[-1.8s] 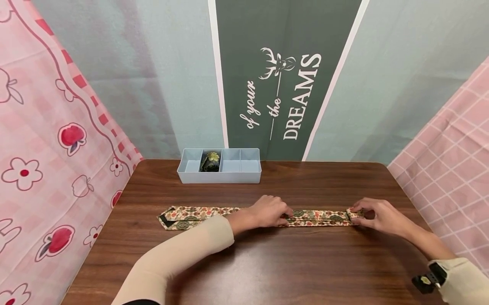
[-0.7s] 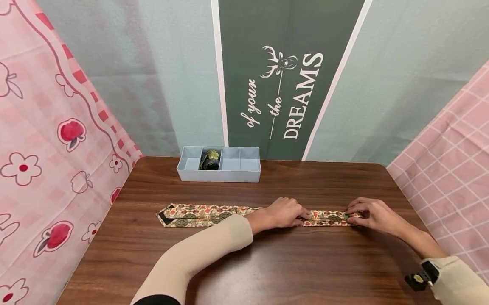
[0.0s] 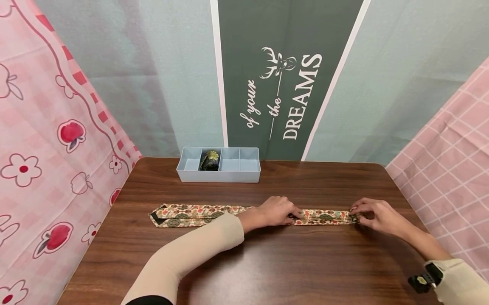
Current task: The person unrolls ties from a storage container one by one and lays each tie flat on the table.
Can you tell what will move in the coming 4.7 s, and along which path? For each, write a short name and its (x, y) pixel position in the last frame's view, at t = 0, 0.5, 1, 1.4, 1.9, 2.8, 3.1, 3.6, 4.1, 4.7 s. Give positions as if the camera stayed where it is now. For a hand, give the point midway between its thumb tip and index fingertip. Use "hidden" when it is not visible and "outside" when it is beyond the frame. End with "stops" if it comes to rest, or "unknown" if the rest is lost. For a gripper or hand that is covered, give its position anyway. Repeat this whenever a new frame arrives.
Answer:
left hand: (305, 222) (300, 222) (296, 221) (293, 221) (290, 221) (281, 217) (271, 209) (239, 198) (207, 195) (171, 200)

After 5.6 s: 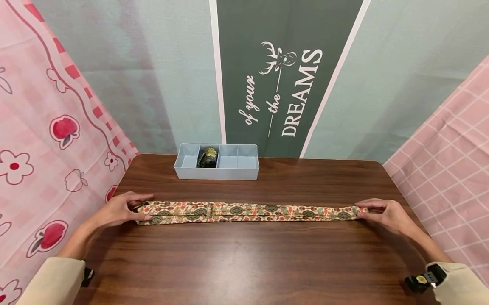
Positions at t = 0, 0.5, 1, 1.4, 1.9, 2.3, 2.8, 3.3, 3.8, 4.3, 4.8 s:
cream patterned tie: (249, 213) (249, 213) (249, 212) (249, 212) (249, 201) (249, 194) (251, 188) stops
left hand: (153, 208) (153, 212) (153, 209) (149, 204) (143, 194) (146, 187) (154, 183) (159, 183) (162, 186) (161, 188) (161, 175)
right hand: (366, 213) (366, 212) (367, 212) (368, 208) (371, 200) (369, 190) (366, 183) (358, 180) (355, 181) (354, 182) (356, 178)

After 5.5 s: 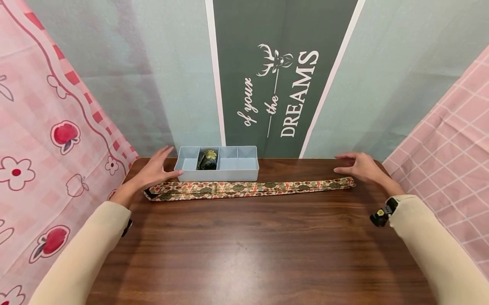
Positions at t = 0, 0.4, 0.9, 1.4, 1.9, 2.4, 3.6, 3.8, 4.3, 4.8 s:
left hand: (180, 159) (189, 156) (199, 156) (204, 157) stops
right hand: (342, 164) (327, 160) (304, 159) (275, 156) (247, 153) (228, 153) (208, 160) (208, 160) (209, 158) (210, 150)

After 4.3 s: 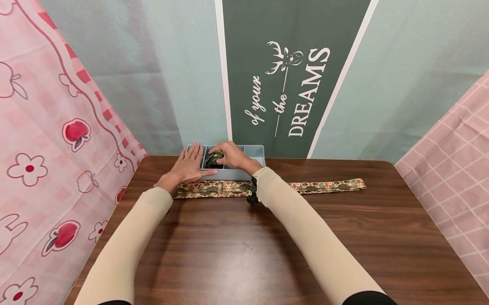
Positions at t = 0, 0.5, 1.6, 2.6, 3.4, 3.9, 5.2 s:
navy floral tie: (214, 158) (214, 155) (239, 160) (264, 181) (277, 201) (280, 209) (286, 211)
right hand: (215, 157) (217, 149) (245, 153) (272, 177) (284, 198) (287, 207) (291, 211)

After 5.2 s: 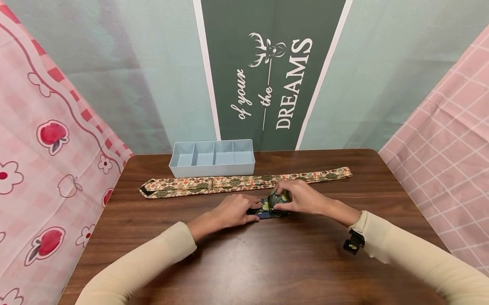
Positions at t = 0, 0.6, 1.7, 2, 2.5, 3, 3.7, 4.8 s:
left hand: (267, 213) (263, 214) (261, 211) (277, 210) (277, 212) (269, 212) (258, 212) (281, 207)
right hand: (280, 204) (287, 206) (298, 205) stops

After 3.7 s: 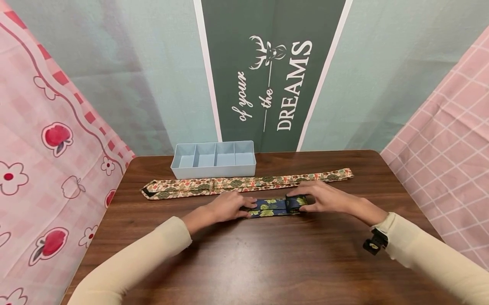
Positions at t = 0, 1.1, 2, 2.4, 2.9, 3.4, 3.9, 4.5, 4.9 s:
left hand: (259, 213) (282, 208) (280, 210) (277, 210) (269, 210) (266, 210) (276, 206) (285, 209) (282, 209)

